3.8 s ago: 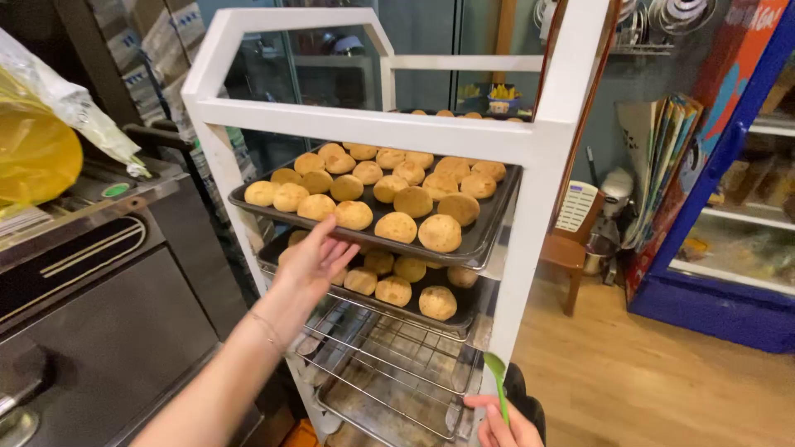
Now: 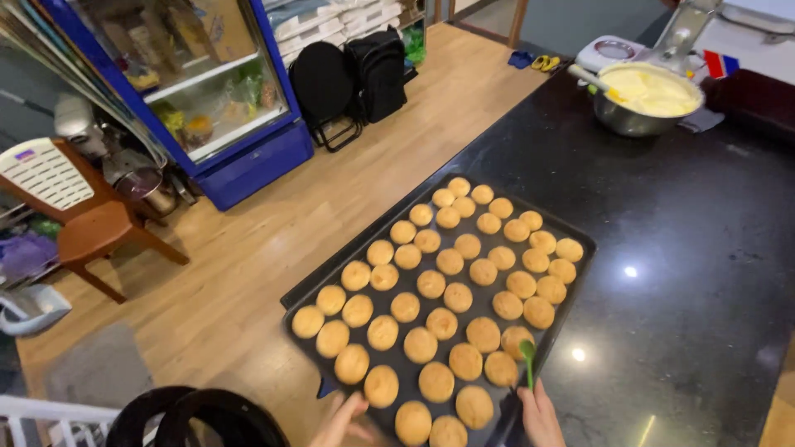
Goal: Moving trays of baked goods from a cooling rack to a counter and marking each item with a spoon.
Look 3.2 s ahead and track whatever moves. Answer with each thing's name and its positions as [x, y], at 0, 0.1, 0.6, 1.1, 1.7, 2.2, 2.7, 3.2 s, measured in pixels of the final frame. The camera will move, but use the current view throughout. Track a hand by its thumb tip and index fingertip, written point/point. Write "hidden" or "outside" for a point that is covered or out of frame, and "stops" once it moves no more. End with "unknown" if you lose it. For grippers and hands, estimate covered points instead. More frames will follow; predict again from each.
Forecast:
black baking tray of pastries: [441, 304] [448, 304] [387, 250] stops
green plastic spoon: [529, 364] [511, 356] outside outside hidden hidden hidden hidden
left hand: [359, 395]/[366, 407] [365, 379]/[363, 395] outside unknown

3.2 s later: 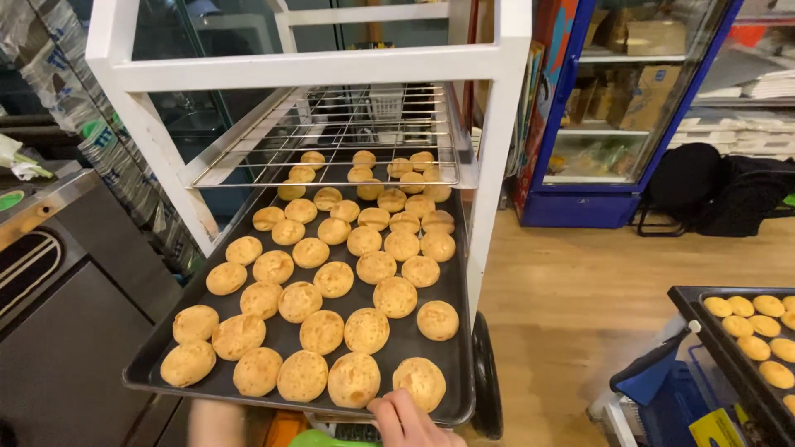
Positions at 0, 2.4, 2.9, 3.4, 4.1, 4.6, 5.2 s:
black baking tray of pastries: [325, 286] outside outside outside stops
green plastic spoon: [333, 441] hidden hidden outside outside outside outside
left hand: [198, 389]/[215, 381] outside outside outside outside outside outside

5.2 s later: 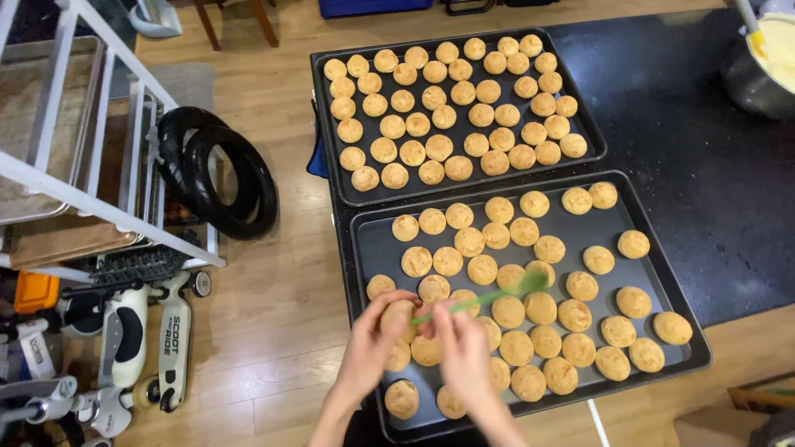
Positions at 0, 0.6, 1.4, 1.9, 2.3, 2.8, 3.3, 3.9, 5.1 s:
green plastic spoon: [482, 300] [462, 279] [536, 335] [512, 373] [548, 291] [533, 300] [507, 336] [511, 331] [499, 327]
round golden pastry: [397, 319] [376, 236] stops
round golden pastry: [380, 287] [386, 286] [430, 325] [440, 329] [390, 270] stops
round golden pastry: hidden [389, 319] [389, 319] [389, 319] [389, 319] [394, 313] [411, 331] [419, 306] [389, 303]
left hand: [398, 305]/[412, 299] [390, 270]/[373, 250] [401, 303]/[439, 309] [429, 311]/[438, 304] [401, 277]/[386, 251] [408, 318]/[388, 293] [392, 311]/[425, 321] [416, 299]/[423, 289] [375, 336]/[403, 328]
right hand: [437, 308]/[417, 315] [438, 264]/[427, 258] [483, 330]/[458, 328] [468, 340]/[451, 332] [521, 284]/[495, 292] [499, 298]/[476, 301] [455, 337]/[440, 334] [453, 314]/[439, 307] [464, 332]/[442, 334]

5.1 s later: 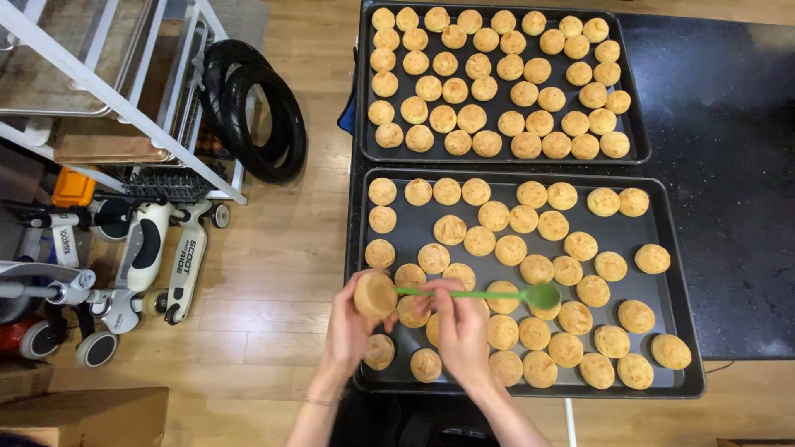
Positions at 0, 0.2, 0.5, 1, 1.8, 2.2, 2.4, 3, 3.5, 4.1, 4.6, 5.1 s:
green plastic spoon: [478, 294] [478, 309] [462, 309] [467, 264] [456, 308] [494, 310] [477, 317] [467, 335] [538, 292] [512, 313] [456, 336] [496, 343]
round golden pastry: [375, 296] [383, 301] [393, 305] [387, 295] [382, 286] stops
round golden pastry: [379, 351] [379, 351] [379, 351] [379, 351] [379, 351] [382, 332] [389, 314] [400, 312] [380, 323] [373, 322] stops
round golden pastry: [426, 364] [426, 364] [426, 364] [426, 364] [426, 364] [426, 364] [426, 364] [426, 364] [426, 364] [412, 322] [379, 319] [422, 334]
left hand: [357, 279]/[386, 279] [361, 274]/[398, 288] [378, 272]/[405, 291] [391, 294]/[391, 270] [393, 309]/[382, 283] [389, 334]/[389, 312] [381, 292]/[407, 300] [395, 303]/[411, 294] [389, 341]/[382, 307] [400, 301]/[427, 316] [374, 291]/[396, 315] [417, 305]/[433, 331]
right hand: [442, 290]/[421, 290] [430, 302]/[411, 300] [413, 307]/[400, 301] [449, 267]/[428, 278] [458, 300]/[452, 281] [461, 306]/[438, 314] [436, 311]/[416, 311] [427, 315]/[414, 315] [512, 280]/[487, 292] [478, 308]/[454, 314] [407, 322]/[397, 319] [452, 338]/[439, 335]

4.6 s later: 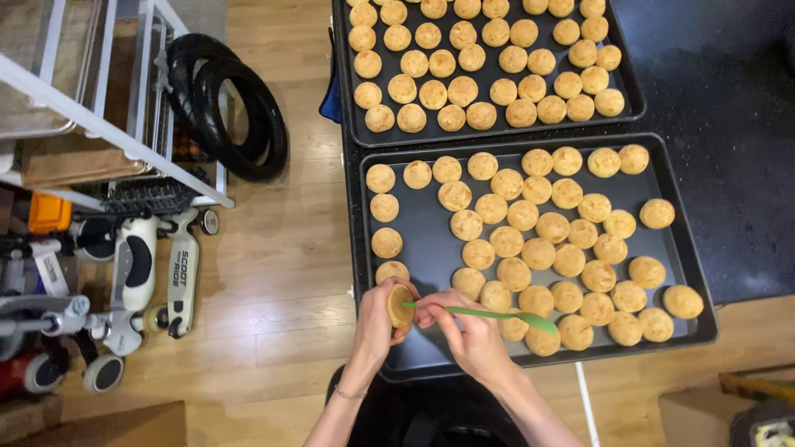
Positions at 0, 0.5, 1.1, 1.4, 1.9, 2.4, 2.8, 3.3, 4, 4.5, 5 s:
green plastic spoon: [484, 313] [523, 315] [594, 326] [583, 325] [549, 366] [582, 285] [605, 303] [571, 353] [585, 285] [616, 299] [581, 345]
round golden pastry: [400, 305] [447, 316] [542, 359] [522, 348] [467, 363] [431, 363] [407, 363] stops
round golden pastry: [468, 283] [468, 283] [468, 283] [468, 283] [468, 283] [468, 283] [458, 285] [476, 331] [455, 330] [437, 341] [437, 341]
round golden pastry: [496, 297] [496, 297] [496, 297] [496, 297] [496, 297] [496, 297] [496, 297] [496, 297] [496, 297] [488, 296] [491, 318]
left hand: [389, 278]/[416, 299] [435, 287]/[455, 310] [517, 324]/[534, 353] [497, 324]/[517, 328] [470, 367]/[452, 337] [440, 335]/[420, 310] [467, 295]/[453, 260] [452, 303]/[486, 315] [463, 339]/[452, 310] [500, 312]/[496, 275] [474, 290]/[504, 304]
right hand: [432, 306]/[421, 304] [478, 315]/[464, 314] [548, 349]/[536, 356] [542, 332]/[517, 338] [490, 356]/[474, 356] [545, 285]/[526, 300] [570, 294]/[545, 297] [506, 344]/[492, 339] [560, 281]/[537, 294] [582, 291]/[556, 297] [522, 329]/[507, 326]

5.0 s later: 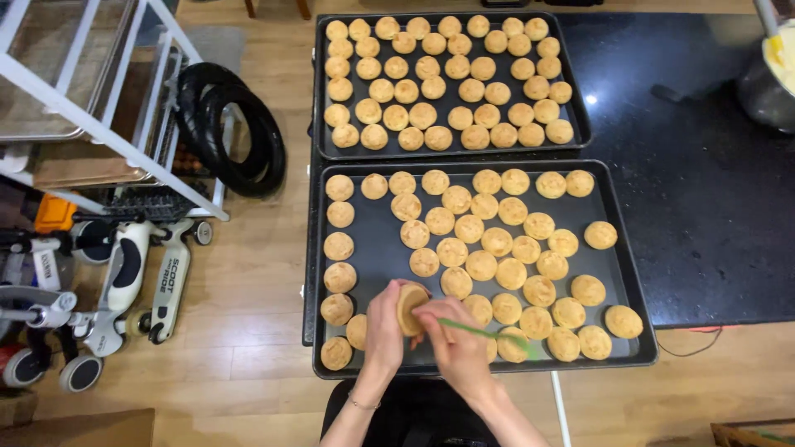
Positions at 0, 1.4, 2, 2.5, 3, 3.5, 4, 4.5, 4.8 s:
green plastic spoon: [482, 333] [531, 276] [474, 298] [489, 302] [480, 285] [564, 300] [510, 302] [447, 334] [475, 301]
round golden pastry: [411, 309] [368, 281] stops
round golden pastry: [374, 186] [370, 182] [385, 286] [406, 315] [418, 289] [369, 246] stops
round golden pastry: [425, 262] [425, 262] [425, 262] [425, 262] [425, 262] [424, 258] [412, 286] [386, 299] [396, 307]
left hand: [393, 280]/[425, 297] [373, 183]/[372, 170] [380, 256]/[403, 281] [417, 290]/[423, 313] [434, 302]/[434, 273] [426, 269]/[408, 240] [398, 268]/[421, 275] [364, 278]/[395, 287] [386, 288]/[406, 286]
right hand: [428, 315]/[418, 314] [495, 260]/[470, 263] [422, 287]/[406, 287] [435, 305]/[426, 331] [470, 279]/[456, 291] [536, 281]/[507, 281] [470, 290]/[445, 292] [399, 312]/[387, 305] [434, 293]/[411, 300]

